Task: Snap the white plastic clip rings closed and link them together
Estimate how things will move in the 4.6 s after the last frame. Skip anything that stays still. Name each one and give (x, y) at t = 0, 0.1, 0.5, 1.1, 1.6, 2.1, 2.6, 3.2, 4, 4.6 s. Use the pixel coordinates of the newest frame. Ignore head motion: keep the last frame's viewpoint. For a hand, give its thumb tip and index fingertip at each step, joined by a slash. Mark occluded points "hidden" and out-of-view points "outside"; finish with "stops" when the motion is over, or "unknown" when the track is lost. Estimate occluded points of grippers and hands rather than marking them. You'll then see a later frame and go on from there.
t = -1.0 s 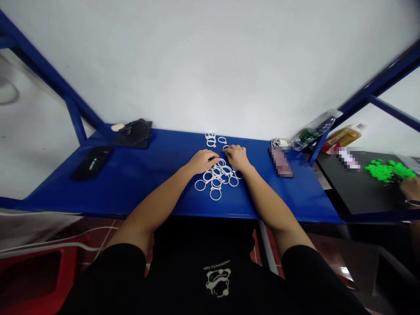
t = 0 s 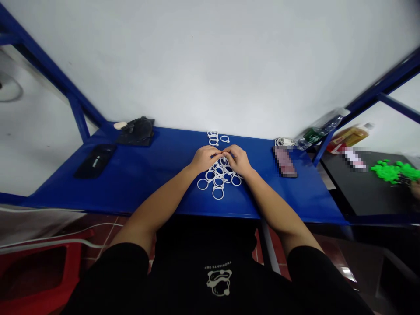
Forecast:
white plastic clip ring: (213, 143) (213, 143) (212, 144) (207, 147) (223, 151) (220, 147) (220, 151) (222, 162) hidden hidden
white plastic clip ring: (214, 139) (214, 139) (213, 140) (214, 146) (214, 145) (214, 145) (214, 145) (214, 145) (212, 150) (220, 155)
left hand: (223, 154)/(222, 156) (222, 152)/(223, 153) (217, 151)/(216, 149) (207, 148)/(209, 148) (225, 159)/(223, 159) (224, 155)/(221, 149) (219, 154)/(219, 156) (209, 152)/(210, 150) (213, 153)/(216, 152) (221, 155)/(221, 154)
right hand: (223, 153)/(221, 155) (224, 151)/(221, 153) (225, 153)/(224, 154) (226, 151)/(225, 154) (228, 149)/(222, 144) (223, 153)/(222, 154) (223, 155)/(221, 156) (228, 151)/(224, 150) (225, 154)/(222, 152) (224, 155)/(221, 155)

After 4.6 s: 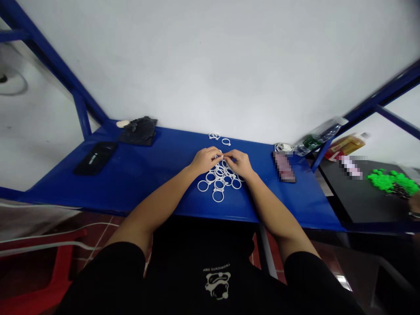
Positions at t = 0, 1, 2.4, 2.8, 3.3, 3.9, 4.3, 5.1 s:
white plastic clip ring: (226, 141) (226, 141) (233, 147) (222, 154) (221, 156) (222, 156) (223, 162) hidden
left hand: (221, 157)/(222, 157) (219, 151)/(219, 153) (212, 149)/(213, 146) (212, 149)/(219, 147) (219, 155)/(221, 154) (221, 154)/(221, 156) (218, 152)/(221, 145) (221, 154)/(221, 156)
right hand: (225, 157)/(221, 157) (228, 153)/(226, 154) (231, 149)/(229, 147) (221, 154)/(220, 153) (222, 155)/(220, 156) (225, 156)/(220, 155) (228, 155)/(223, 155) (225, 156)/(219, 152)

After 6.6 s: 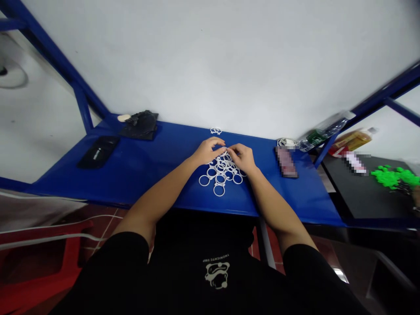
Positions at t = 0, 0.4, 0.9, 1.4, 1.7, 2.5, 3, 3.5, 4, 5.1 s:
white plastic clip ring: (218, 131) (219, 131) (217, 138) (225, 140) (225, 140) (229, 150) (223, 157) hidden hidden hidden
white plastic clip ring: (214, 130) (215, 130) (214, 139) hidden hidden (215, 147) (226, 148) (228, 150) (225, 150) hidden
left hand: (223, 148)/(224, 145) (218, 135)/(221, 127) (217, 142)/(216, 144) (225, 148)/(225, 150) (227, 146)/(228, 149) (222, 137)/(213, 144) (230, 142)/(225, 146) (229, 147)/(228, 148) (227, 152)/(225, 147) (222, 145)/(221, 142)
right hand: (226, 148)/(227, 152) (234, 144)/(232, 147) (232, 145)/(230, 148) (229, 148)/(226, 146) (231, 146)/(227, 144) (233, 147)/(229, 147) (225, 151)/(225, 146) (229, 148)/(227, 149) (225, 154)/(224, 145) (210, 179)/(209, 151)

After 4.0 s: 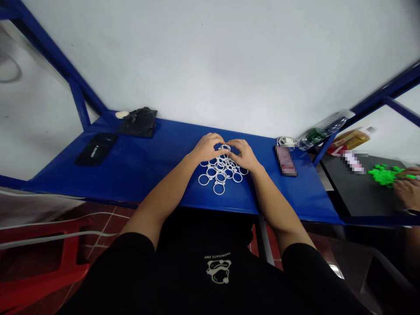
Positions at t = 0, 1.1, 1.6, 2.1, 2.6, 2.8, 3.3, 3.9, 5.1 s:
white plastic clip ring: (219, 188) (219, 188) (219, 190) (220, 167) (220, 168) (219, 174) (218, 179) stops
pile of white plastic rings: (222, 166) (222, 161) (224, 161) (225, 158) (225, 158) (224, 161) (224, 167) stops
left hand: (227, 150)/(225, 146) (221, 144)/(221, 140) (221, 142)/(221, 141) (224, 148)/(223, 140) (222, 144)/(222, 138) (223, 146)/(223, 139) (226, 148)/(224, 149) (221, 145)/(223, 141) (224, 144)/(226, 144)
right hand: (225, 153)/(224, 143) (210, 178)/(209, 150) (218, 190)/(210, 152) (217, 165)/(218, 147) (213, 157)/(218, 143) (215, 164)/(216, 151) (225, 148)/(225, 139) (229, 149)/(225, 149) (227, 146)/(222, 145)

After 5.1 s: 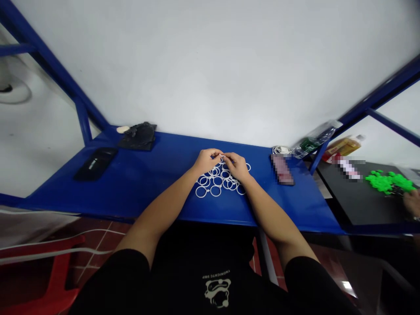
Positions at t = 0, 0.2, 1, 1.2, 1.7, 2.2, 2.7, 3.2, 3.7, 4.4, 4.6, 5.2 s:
white plastic clip ring: (222, 157) (223, 156) (219, 154) (208, 144) (210, 141) stops
white plastic clip ring: hidden hidden hidden (239, 160) (240, 159) (228, 157) (225, 160) (222, 161) (222, 158) (205, 153) (206, 144) (202, 143)
left hand: (220, 156)/(223, 155) (221, 155)/(224, 155) (213, 153)/(219, 152) (205, 148)/(208, 145) (212, 153)/(214, 149) (222, 161)/(227, 156) (224, 160)/(226, 160) (218, 161)/(220, 162) (220, 160)/(222, 158) (201, 147)/(206, 149) (203, 145)/(208, 141) (210, 151)/(207, 145)
right hand: (224, 157)/(219, 156) (224, 157)/(220, 156) (224, 157)/(222, 152) (242, 155)/(238, 152) (240, 163)/(237, 163) (230, 161)/(230, 161) (227, 160)/(226, 162) (223, 161)/(220, 163) (226, 158)/(223, 161) (232, 158)/(230, 156) (229, 160)/(229, 157) (235, 164)/(232, 162)

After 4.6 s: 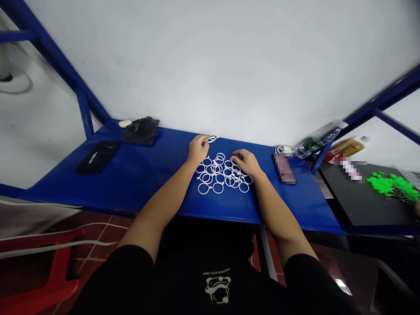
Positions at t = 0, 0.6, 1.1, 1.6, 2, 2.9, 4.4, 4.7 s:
white plastic clip ring: hidden hidden (240, 156) (242, 149) (244, 146) (232, 153) (225, 154) (231, 151)
white plastic clip ring: (220, 157) (220, 157) (220, 157) (221, 157) (218, 156) (217, 151) (221, 140) (221, 140)
left hand: (205, 141)/(211, 138) (213, 148)/(209, 141) (216, 150)/(216, 146) (221, 159)/(224, 157) (218, 153)/(221, 153) (216, 149)/(220, 149) (227, 154)/(228, 149) (227, 155)/(229, 148)
right hand: (232, 157)/(231, 154) (237, 161)/(234, 159) (237, 155)/(232, 154) (239, 153)/(233, 150) (242, 154)/(234, 153) (237, 157)/(233, 147) (226, 157)/(226, 156) (231, 153)/(232, 157)

